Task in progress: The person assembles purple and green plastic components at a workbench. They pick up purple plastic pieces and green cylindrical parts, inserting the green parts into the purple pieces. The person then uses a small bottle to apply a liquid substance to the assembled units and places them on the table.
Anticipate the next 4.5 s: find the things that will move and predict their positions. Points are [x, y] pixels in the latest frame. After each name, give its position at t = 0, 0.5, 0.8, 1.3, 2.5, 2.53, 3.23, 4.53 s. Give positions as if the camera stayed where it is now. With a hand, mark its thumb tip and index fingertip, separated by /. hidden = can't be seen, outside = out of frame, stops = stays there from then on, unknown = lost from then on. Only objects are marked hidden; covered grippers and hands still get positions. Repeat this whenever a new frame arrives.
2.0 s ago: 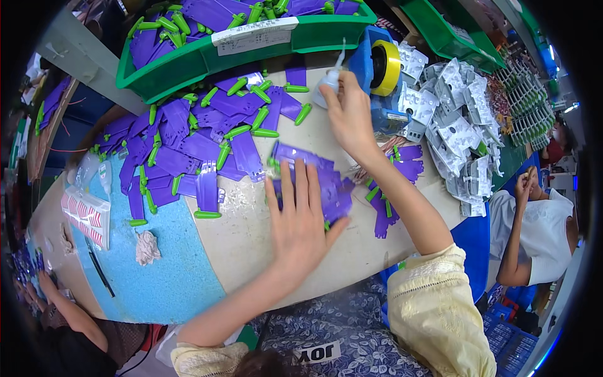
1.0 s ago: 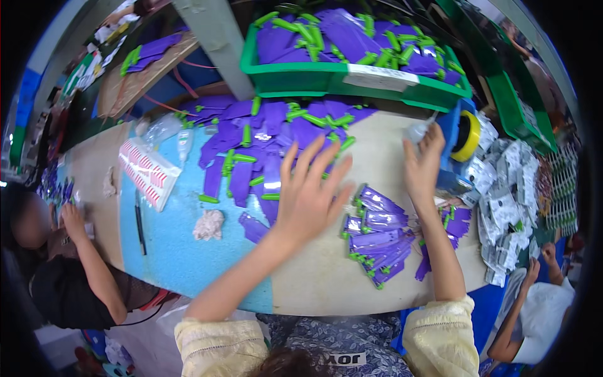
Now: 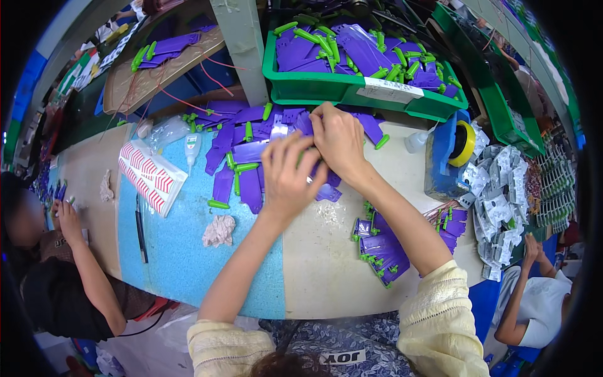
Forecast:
small glue bottle: [416, 142] [416, 142] [416, 142] [416, 142] [416, 142] [416, 142] [433, 192] [429, 228]
left hand: [324, 170]/[320, 156] [345, 190]/[341, 169] [343, 196]/[343, 181] [273, 180]/[286, 196] [364, 231]/[381, 217] [372, 220]/[389, 209] [388, 201]/[388, 196] [359, 208]/[368, 176]
right hand: [311, 115]/[319, 118] [293, 143]/[299, 142] [295, 118]/[287, 109] [311, 237]/[302, 228] [426, 189]/[445, 166] [417, 178]/[439, 155] [434, 193]/[432, 172] [418, 225]/[421, 224]

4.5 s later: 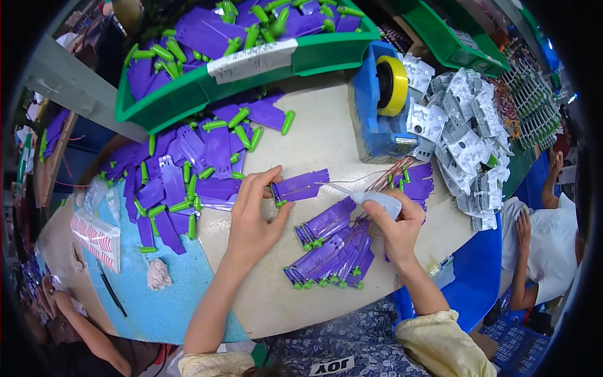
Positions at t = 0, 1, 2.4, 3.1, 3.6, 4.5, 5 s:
small glue bottle: [379, 204] [371, 205] [388, 216] [390, 222] [364, 230] [390, 227] [376, 241]
purple wing with wire: [300, 187] [300, 187] [292, 147] stops
purple wing with wire: hidden hidden [302, 211] [287, 201] stops
purple wing with wire: hidden hidden hidden hidden [301, 248] [302, 244] [302, 235]
left hand: [287, 205]/[279, 168] [287, 206]/[280, 166] [289, 233]/[285, 224] [299, 270]/[295, 256] [285, 243]/[277, 227] [290, 272]/[287, 252] [289, 251]/[285, 237]
right hand: [362, 206]/[367, 202] [354, 205]/[359, 201] [377, 212]/[376, 212] [379, 218]/[381, 222] [343, 231]/[351, 226] [378, 221]/[377, 227] [355, 240]/[362, 236]

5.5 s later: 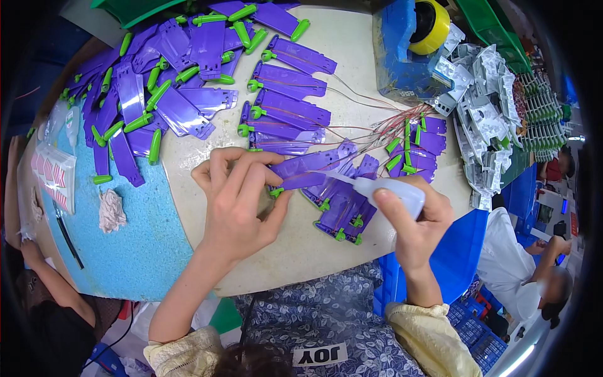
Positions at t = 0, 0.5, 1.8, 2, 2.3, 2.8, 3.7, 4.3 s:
small glue bottle: [396, 196] [400, 191] [388, 201] [401, 205] [426, 206] [398, 219] [394, 249] [372, 254]
purple wing with wire: [304, 170] [302, 165] [291, 132] stops
purple wing with wire: hidden hidden [313, 186] [309, 186] [304, 178] [288, 171] stops
purple wing with wire: hidden hidden [348, 189] [348, 189] [347, 186] [314, 196] [304, 198] [304, 198]
purple wing with wire: hidden hidden [359, 221] [359, 221] [359, 221] [359, 221] [319, 230] [313, 230]
left hand: [281, 192]/[274, 184] [279, 187]/[274, 168] [292, 206]/[285, 198] [289, 205]/[283, 195] [325, 240]/[327, 215] [292, 217]/[289, 209] [302, 242]/[296, 235] [226, 227]/[224, 218]
right hand: [373, 193]/[378, 188] [383, 187]/[385, 188] [363, 195]/[374, 190] [376, 201]/[384, 193] [409, 200]/[408, 194] [371, 216]/[381, 208] [368, 247]/[381, 237] [346, 257]/[357, 247]

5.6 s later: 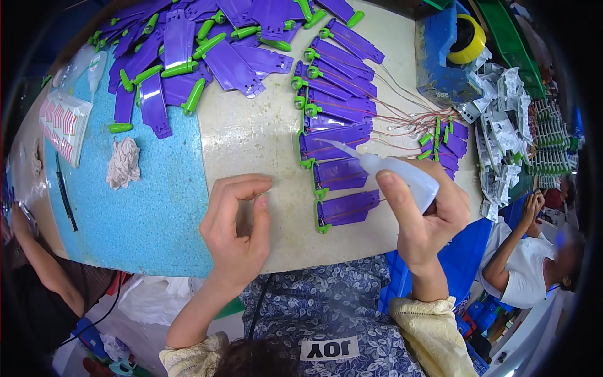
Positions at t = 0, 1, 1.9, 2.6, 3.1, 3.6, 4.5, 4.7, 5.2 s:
small glue bottle: [405, 181] [406, 123] [390, 105] [411, 75] [410, 56] [407, 44] [412, 46] [397, 13] [401, 11]
left hand: [259, 196]/[262, 187] [284, 146]/[309, 117] [278, 140]/[306, 101] [270, 135]/[302, 103] [272, 136]/[302, 103] [269, 134]/[299, 104] [267, 130]/[294, 101] [266, 126]/[289, 94] [319, 234]/[325, 198]
right hand: [369, 176]/[386, 163] [370, 124]/[385, 119] [359, 114]/[373, 104] [380, 74]/[390, 78] [384, 52]/[391, 61] [384, 39]/[391, 47] [405, 44]/[404, 40] [391, 21]/[405, 8] [455, 150]/[458, 131]

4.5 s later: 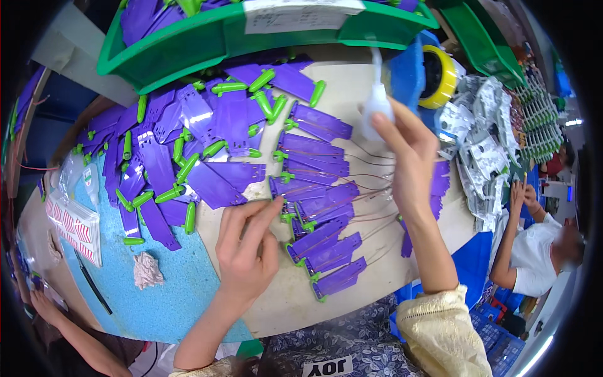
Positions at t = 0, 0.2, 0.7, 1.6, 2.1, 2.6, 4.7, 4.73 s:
small glue bottle: [377, 113] [360, 63] stops
purple wing with wire: [339, 279] [339, 279] [339, 279] [355, 268] [391, 299] [380, 290] [337, 318] [336, 320]
purple wing cover with green tip: hidden hidden [432, 164] [430, 178] [383, 292] [377, 286] [333, 314] [332, 315]
left hand: [258, 227]/[275, 201] [256, 226]/[268, 199] [321, 292]/[318, 270] [325, 290]/[314, 252] [370, 304]/[362, 266] [373, 287]/[370, 259] [331, 322]/[330, 315] [330, 324]/[327, 318]
right hand: [369, 112]/[370, 99] [354, 72]/[366, 51] [439, 182]/[439, 164] [432, 197]/[438, 191] [397, 291]/[397, 285] [376, 310]/[370, 268] [441, 200]/[447, 193] [448, 201]/[453, 194]

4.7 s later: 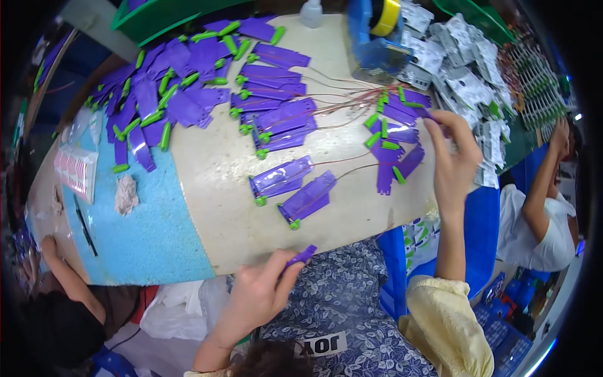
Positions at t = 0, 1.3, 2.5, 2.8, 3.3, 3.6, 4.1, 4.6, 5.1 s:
purple wing with wire: [281, 179] [281, 179] [281, 179] [281, 179] [321, 207] [322, 206] [314, 208] [288, 218] [258, 218]
purple wing with wire: [307, 199] [307, 193] [321, 234] [320, 265] [286, 236] [306, 201] [311, 207] [289, 217] [258, 218]
purple wing with wire: [301, 256] [272, 193] [322, 235] [319, 266] [284, 237] [301, 203] [309, 209] [288, 218] [258, 218]
purple wing cover with green tip: [301, 256] [272, 193] [322, 235] [319, 266] [284, 237] [301, 203] [309, 209] [288, 218] [258, 218]
purple wing cover with green tip: [407, 110] [294, 196] [322, 235] [319, 266] [284, 237] [301, 203] [309, 209] [288, 218] [258, 218]
purple wing cover with green tip: [400, 133] hidden [407, 130] [315, 212] [315, 210] [313, 211] [311, 210] [287, 220] [258, 218]
left hand: [298, 267]/[295, 259] [286, 208]/[273, 197] [326, 242]/[321, 227] [305, 277]/[301, 269] [276, 256]/[270, 251] [312, 221]/[299, 196] [316, 220]/[313, 195] [300, 206]/[301, 217] [266, 224]/[258, 211]
right hand: [426, 126]/[430, 117] [292, 202]/[301, 175] [409, 140]/[410, 125] [321, 208]/[318, 200] [311, 222]/[315, 199] [312, 220]/[332, 192] [333, 209]/[338, 193] [325, 228]/[325, 228] [388, 174]/[401, 161]

